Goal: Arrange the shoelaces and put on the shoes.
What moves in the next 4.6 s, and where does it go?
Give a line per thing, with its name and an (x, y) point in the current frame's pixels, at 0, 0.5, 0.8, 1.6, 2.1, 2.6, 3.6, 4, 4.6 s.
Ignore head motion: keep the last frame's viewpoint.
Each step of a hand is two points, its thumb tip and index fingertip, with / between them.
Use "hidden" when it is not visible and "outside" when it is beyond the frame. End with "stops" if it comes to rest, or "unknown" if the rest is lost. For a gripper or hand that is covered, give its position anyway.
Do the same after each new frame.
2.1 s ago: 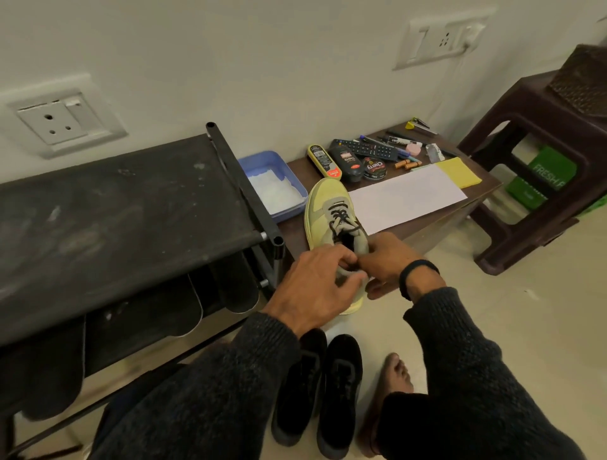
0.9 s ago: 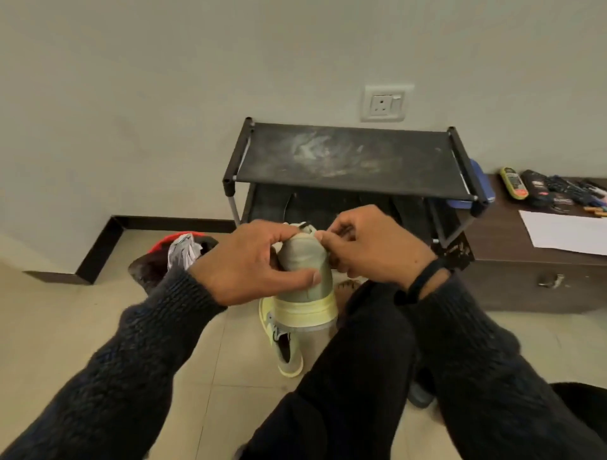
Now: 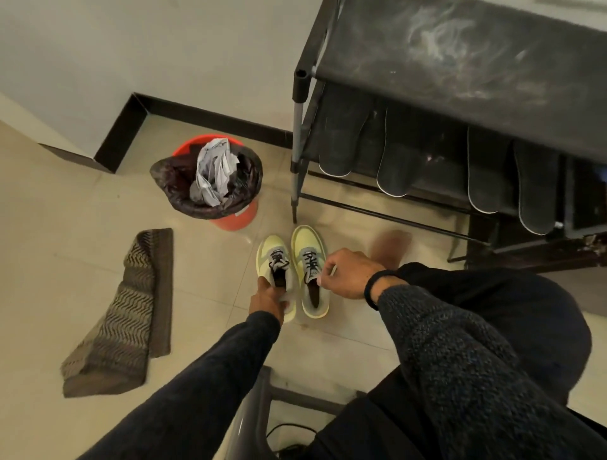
yellow and grey sneaker: (274, 270) (285, 310) stops
black sneaker: hidden hidden hidden (498, 315) (479, 309) (547, 340) hidden hidden outside
black sneaker: hidden hidden hidden (533, 348) (513, 341) (577, 368) hidden hidden outside
left hand: (286, 302)/(280, 291) (321, 260)/(317, 251) (468, 182)/(474, 177) (452, 347)/(445, 325) (429, 339)/(436, 337) (507, 347)/(512, 331) unknown
right hand: (321, 277)/(327, 283) (354, 238)/(358, 229) (482, 187)/(482, 179) (483, 350)/(486, 347) (457, 361)/(454, 340) (529, 364)/(534, 357) unknown

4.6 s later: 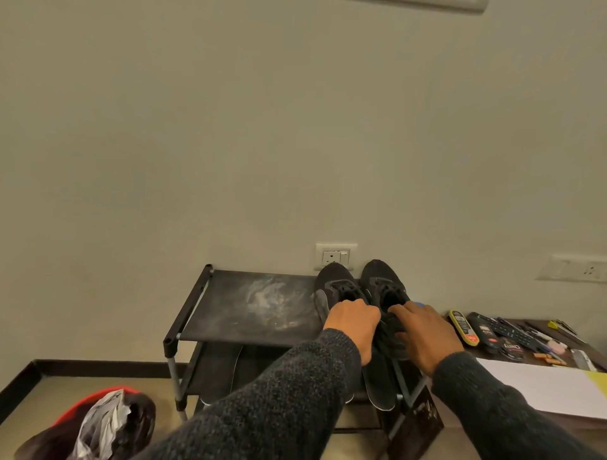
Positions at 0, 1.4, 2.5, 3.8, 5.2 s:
yellow and grey sneaker: outside outside outside outside (201, 296)
yellow and grey sneaker: outside outside outside (151, 405) (249, 298)
black sneaker: (338, 297) (340, 320) stops
black sneaker: (386, 301) (394, 314) stops
left hand: (360, 342)/(366, 320) (153, 443)/(158, 435) outside (78, 395)/(66, 364) (202, 316)/(207, 320)
right hand: (398, 332)/(388, 307) (156, 459)/(162, 440) (276, 456)/outside (121, 408)/(142, 342) (254, 324)/(244, 305)

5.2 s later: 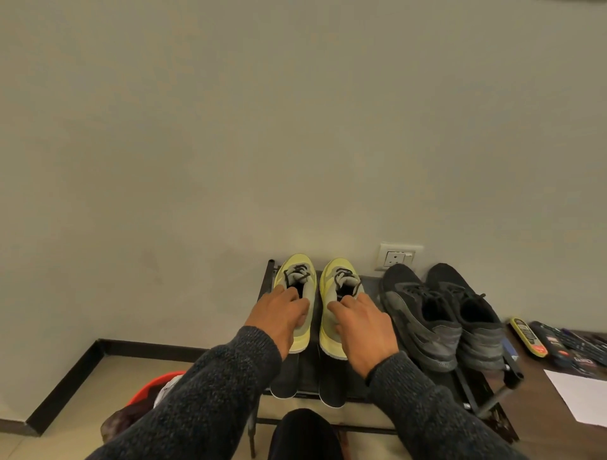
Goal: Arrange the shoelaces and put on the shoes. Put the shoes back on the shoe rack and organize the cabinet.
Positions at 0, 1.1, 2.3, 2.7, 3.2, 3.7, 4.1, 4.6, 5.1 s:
yellow and grey sneaker: (296, 296) (331, 319) hidden hidden hidden hidden hidden hidden hidden
yellow and grey sneaker: (339, 300) (379, 324) hidden hidden hidden hidden hidden hidden hidden
left hand: (292, 315)/(299, 318) (580, 418)/(575, 395) outside outside outside outside outside outside outside
right hand: (342, 326)/(331, 306) (572, 408)/(575, 399) outside outside outside outside outside outside outside

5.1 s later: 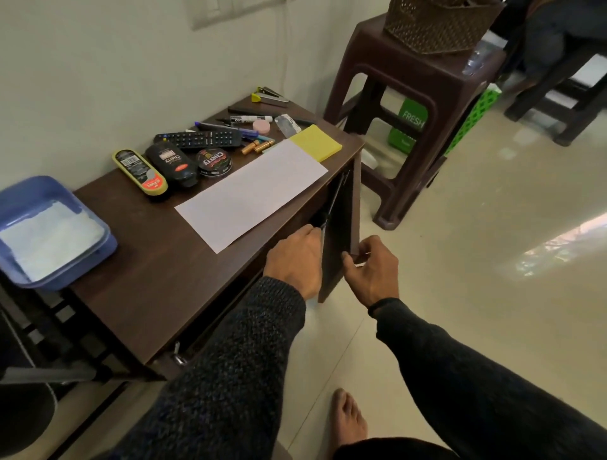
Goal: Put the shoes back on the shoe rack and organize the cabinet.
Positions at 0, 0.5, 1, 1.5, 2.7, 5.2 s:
brown cabinet door: (341, 228) (388, 220) (392, 205) (407, 210) stops
yellow notepad: (316, 143) (316, 143) (316, 143) (316, 143) (354, 170) hidden
left hand: (319, 256)/(319, 224) (348, 263)/(343, 239) (291, 230)/(287, 217) (215, 215)/(190, 193) (222, 231)/(218, 225) unknown
right hand: (342, 254)/(356, 252) (442, 234)/(445, 227) (461, 204)/(463, 205) (331, 122)/(336, 124) (351, 196)/(347, 190) unknown

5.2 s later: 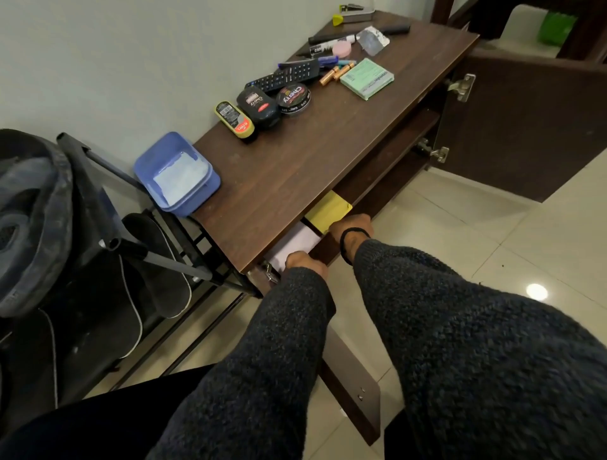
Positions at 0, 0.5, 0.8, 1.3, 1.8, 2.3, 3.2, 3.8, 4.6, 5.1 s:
small green box: (367, 78) (367, 78) (372, 76) (399, 99) (388, 120) (414, 79) (416, 146) (359, 179) (352, 186) hidden
silver blister pack: (372, 40) (372, 40) (372, 40) (372, 40) (372, 40) (376, 39) (399, 167) (330, 204) (326, 209) (326, 209)

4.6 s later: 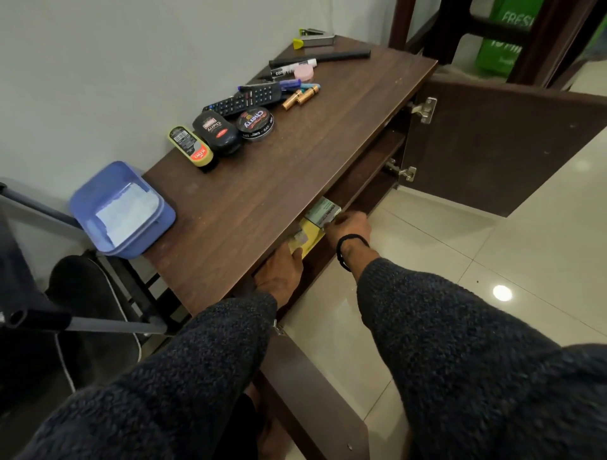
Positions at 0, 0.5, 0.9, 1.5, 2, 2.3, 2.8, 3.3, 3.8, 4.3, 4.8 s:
yellow shoe shine sponge case: (191, 146) (191, 146) (195, 146) (196, 153) (240, 149) (393, 249) (357, 192) (354, 185) (347, 187) stops
black shoe shine sponge case: (217, 132) (217, 132) (218, 132) (208, 125) (304, 73) (420, 124) (381, 155) (366, 166) (359, 168) stops
round Cherry shoe polish tin: (254, 123) (254, 123) (254, 123) (254, 123) (254, 123) (254, 123) (254, 123) (254, 123) (254, 123) (258, 121) (302, 93)
left hand: (302, 248)/(290, 242) (322, 195)/(310, 214) (209, 167)/(171, 105) (209, 174)/(190, 128) (269, 186)/(241, 125) (420, 301)/(397, 230) (377, 203)/(346, 172) (392, 212)/(363, 169) (308, 120)/(296, 96) (276, 124)/(239, 96) (284, 119)/(268, 85)
right hand: (325, 222)/(334, 221) (378, 126)/(378, 130) (221, 154)/(233, 128) (206, 143)/(221, 123) (302, 93)/(333, 72) (422, 145)/(447, 121) (382, 172)/(388, 148) (368, 174)/(366, 160) (401, 118)/(400, 112) (263, 105)/(274, 116) (310, 92)/(320, 86)

